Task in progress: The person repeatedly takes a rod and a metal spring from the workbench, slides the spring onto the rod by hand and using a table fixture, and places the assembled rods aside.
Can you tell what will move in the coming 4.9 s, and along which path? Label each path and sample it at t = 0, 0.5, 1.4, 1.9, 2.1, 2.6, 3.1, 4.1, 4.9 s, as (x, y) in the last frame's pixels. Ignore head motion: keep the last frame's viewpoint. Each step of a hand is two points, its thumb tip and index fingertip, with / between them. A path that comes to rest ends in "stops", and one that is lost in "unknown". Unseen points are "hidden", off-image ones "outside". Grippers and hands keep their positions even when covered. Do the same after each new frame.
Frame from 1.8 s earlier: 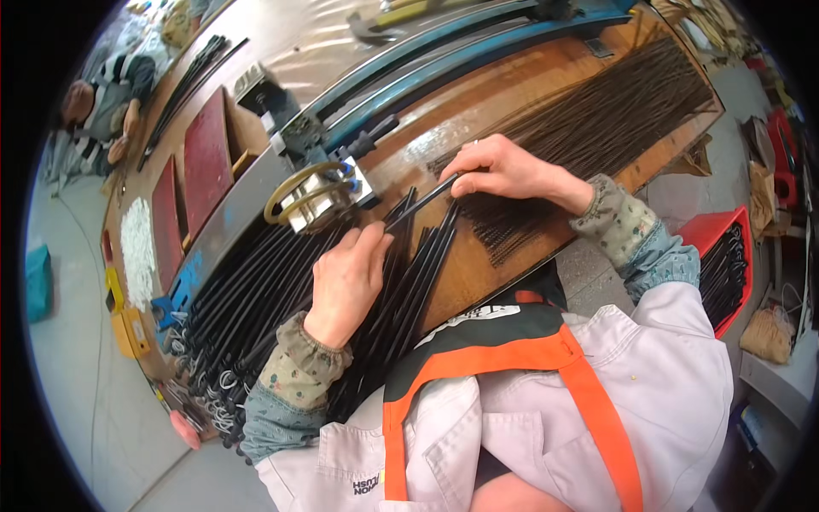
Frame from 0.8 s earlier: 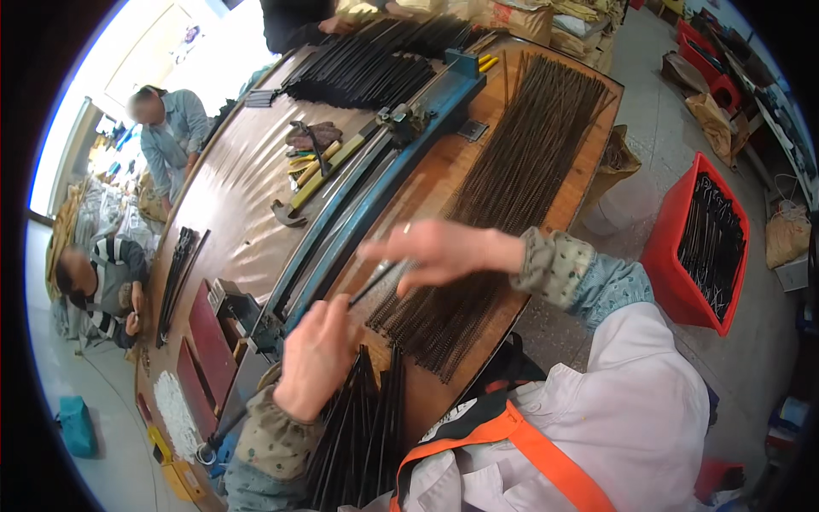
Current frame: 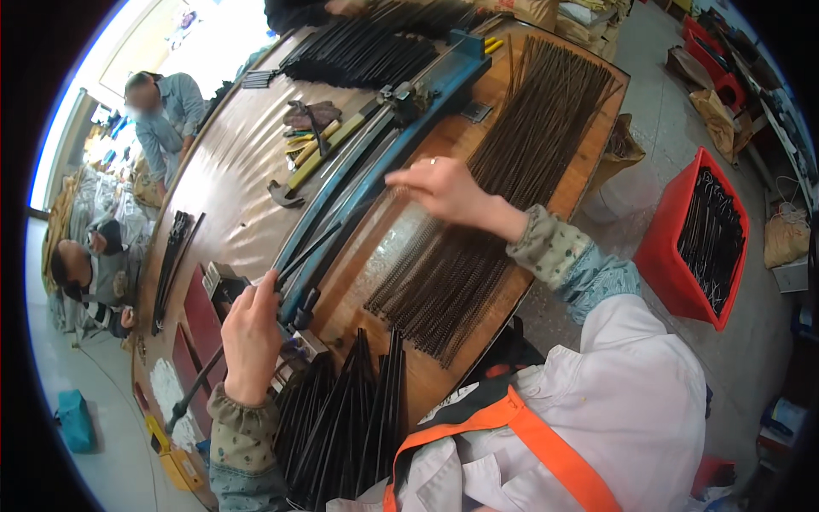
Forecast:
black rod: (243, 317) (214, 370) (201, 448) (210, 393) (212, 394) (217, 386) (222, 381) (182, 335) hidden
black rod: hidden hidden hidden hidden hidden hidden hidden (326, 407) (275, 333)
long metal spring: (409, 177) (338, 210) (204, 296) (319, 213) (321, 210) (317, 220) hidden hidden hidden
long metal spring: hidden hidden hidden hidden hidden hidden hidden (428, 241) (457, 178)
left hand: (273, 300)/(274, 271) (232, 344)/(228, 320) (201, 426)/(191, 420) (242, 332)/(239, 335) (245, 333)/(245, 334) (251, 331)/(250, 330) (250, 328)/(249, 335) (345, 378)/(341, 374) (307, 311)/(311, 282)
right hand: (389, 210)/(376, 171) (351, 224)/(329, 208) (236, 341)/(239, 333) (346, 160)/(351, 156) (351, 161)/(358, 156) (346, 176)/(336, 172) (340, 290)/(323, 284) (375, 313)/(369, 302) (434, 201)/(424, 166)

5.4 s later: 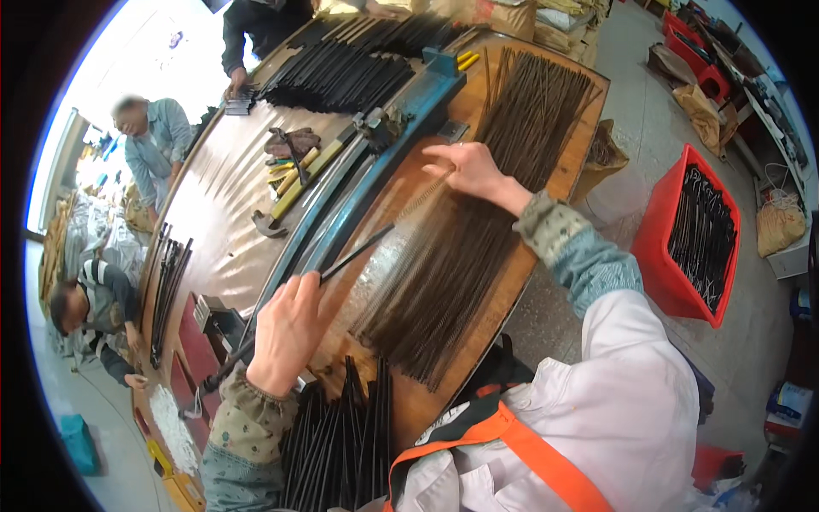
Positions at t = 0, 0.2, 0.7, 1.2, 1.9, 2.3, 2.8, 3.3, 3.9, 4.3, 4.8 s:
black rod: (275, 314) (272, 319) (237, 364) (172, 411) (213, 475) (218, 416) (222, 407) (229, 402) (198, 398) hidden hidden
black rod: hidden hidden hidden hidden hidden hidden hidden hidden hidden (297, 463) (327, 420)
long metal spring: (448, 173) (438, 182) (365, 245) (211, 264) (220, 289) (306, 234) (288, 264) hidden hidden hidden hidden
long metal spring: hidden hidden hidden hidden hidden hidden hidden hidden (412, 248) (409, 243) (434, 263)
left hand: (324, 297)/(313, 284) (315, 297)/(312, 283) (260, 343)/(260, 321) (173, 400)/(164, 392) (206, 447)/(200, 443) (241, 364)/(238, 369) (240, 362)/(241, 369) (245, 362)/(245, 369) (303, 426)/(294, 431) (306, 440)/(299, 443) (352, 394)/(344, 389)
right hand: (419, 185)/(407, 150) (390, 199)/(374, 170) (333, 278)/(310, 263) (275, 281)/(270, 272) (260, 287)/(259, 284) (334, 181)/(338, 178) (327, 223)/(298, 223) (327, 327)/(312, 319) (369, 316)/(366, 302) (351, 303)/(357, 298) (377, 352)/(366, 344)

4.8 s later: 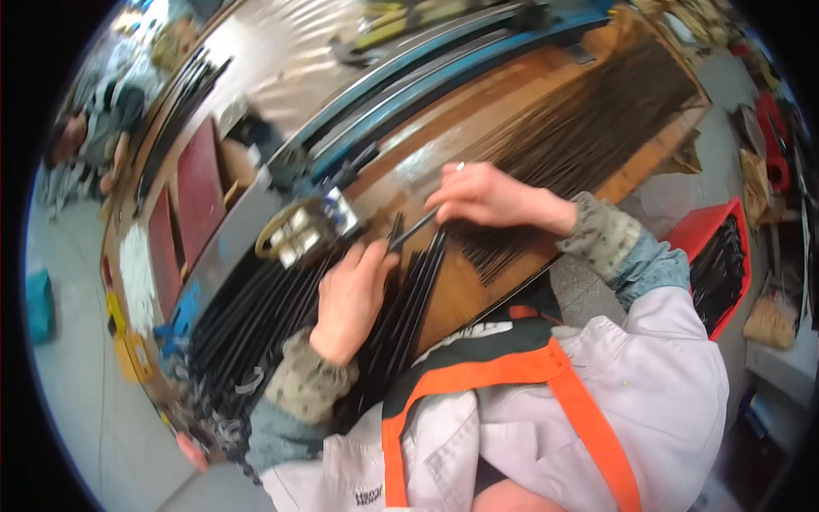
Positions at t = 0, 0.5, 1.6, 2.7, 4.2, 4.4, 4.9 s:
black rod: (348, 288) (329, 146) (261, 168) (159, 336) (211, 240) (220, 231) (186, 227)
long metal spring: (557, 147) (556, 88) (501, 81) (169, 122) hidden hidden hidden
left hand: (394, 262)/(384, 253) (384, 138)/(398, 109) (302, 154)/(344, 104) (168, 305)/(151, 285) (255, 192)/(249, 199) (251, 190)/(245, 198) (265, 254)/(255, 251)
right hand: (440, 221)/(431, 207) (512, 88)/(513, 50) (479, 96)/(466, 63) (264, 148)/(272, 141) (394, 156)/(376, 136) (386, 163)/(371, 152) (429, 188)/(429, 171)

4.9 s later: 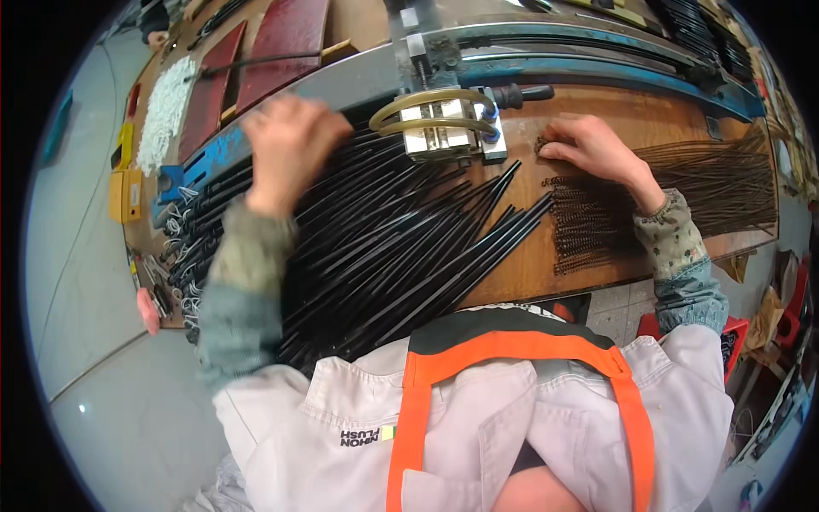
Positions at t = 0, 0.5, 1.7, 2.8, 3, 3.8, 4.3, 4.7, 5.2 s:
black rod: hidden (350, 221) (575, 65) (372, 55) (307, 93) (177, 175) (266, 95) (278, 93) (287, 91)
long metal spring: (659, 154) (657, 154) (718, 166) (637, 86) (601, 49) outside (569, 37) (558, 39) hidden
left hand: (342, 129)/(332, 120) (385, 209)/(383, 193) (609, 106)/(640, 91) (440, 60)/(484, 30) (381, 67)/(423, 41) (197, 134)/(190, 122) (371, 55)/(354, 60) (374, 62)/(354, 68) (369, 54)/(354, 63)
right hand: (546, 154)/(552, 138) (553, 151)/(557, 142) (710, 150)/(733, 130) (645, 97)/(647, 64) (596, 65)/(596, 25) (370, 42)/(383, 37) (643, 41)/(645, 41) (638, 43)/(642, 41) (549, 99)/(540, 64)

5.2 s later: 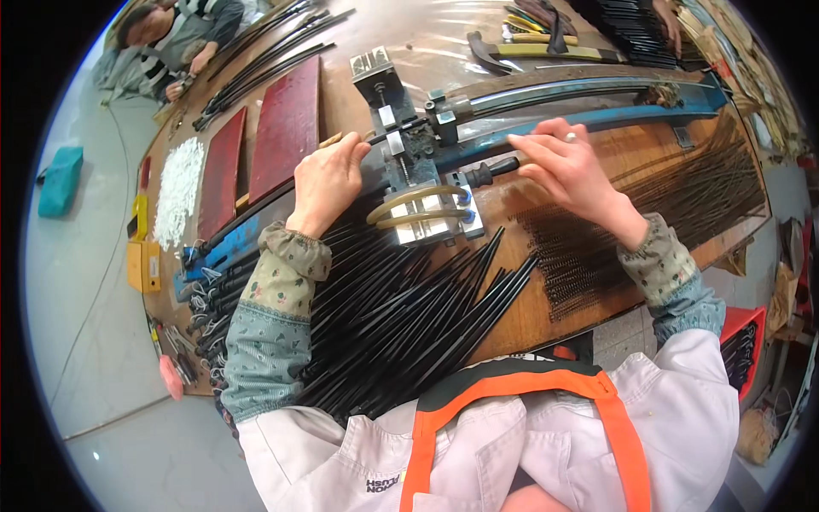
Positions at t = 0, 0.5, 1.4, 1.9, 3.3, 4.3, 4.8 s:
black rod: (301, 180) (284, 167) hidden hidden hidden hidden hidden
black rod: hidden hidden (406, 304) (420, 296) (540, 122) (338, 171) (332, 201)
long metal spring: hidden hidden (633, 205) (644, 220) (689, 157) (602, 153) (588, 153)
left hand: (367, 144)/(355, 152) (343, 133)/(334, 132) (444, 288)/(439, 283) (457, 284)/(458, 273) (584, 125)/(604, 105) (403, 155)/(439, 124) (379, 192)/(413, 152)
right hand: (526, 164)/(513, 134) (562, 280)/(529, 220) (537, 222)/(546, 215) (549, 233)/(567, 227) (658, 167)/(667, 131) (588, 155)/(594, 121) (576, 153)/(574, 140)

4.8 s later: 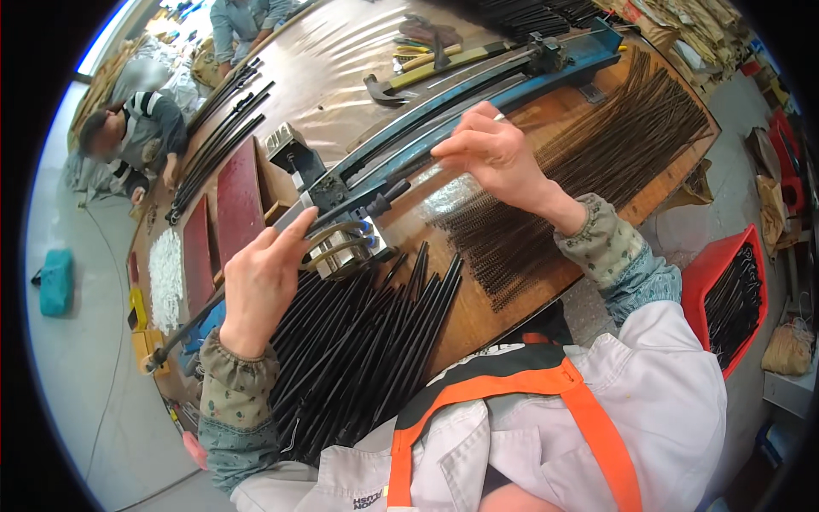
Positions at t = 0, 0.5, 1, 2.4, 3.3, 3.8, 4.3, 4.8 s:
black rod: (262, 262) (273, 262) (179, 266) (233, 263) (253, 248) (256, 244) (213, 245) hidden
black rod: hidden hidden hidden hidden hidden hidden (345, 350) (362, 321)
long metal spring: (454, 151) (447, 147) (319, 79) (420, 111) hidden hidden hidden hidden
long metal spring: hidden hidden hidden hidden hidden hidden (527, 169) (532, 194)
left hand: (297, 246)/(308, 208) (305, 243)/(316, 210) (187, 245)/(177, 225) (291, 212)/(287, 215) (293, 207)/(289, 213) (291, 208)/(285, 209) (376, 331)/(365, 309) (387, 306)/(389, 277)
right hand: (444, 156)/(437, 146) (433, 166)/(420, 141) (413, 128)/(409, 115) (472, 78)/(477, 77) (436, 176)/(422, 158) (433, 209)/(428, 186) (434, 210)/(436, 204) (429, 251)/(420, 251)

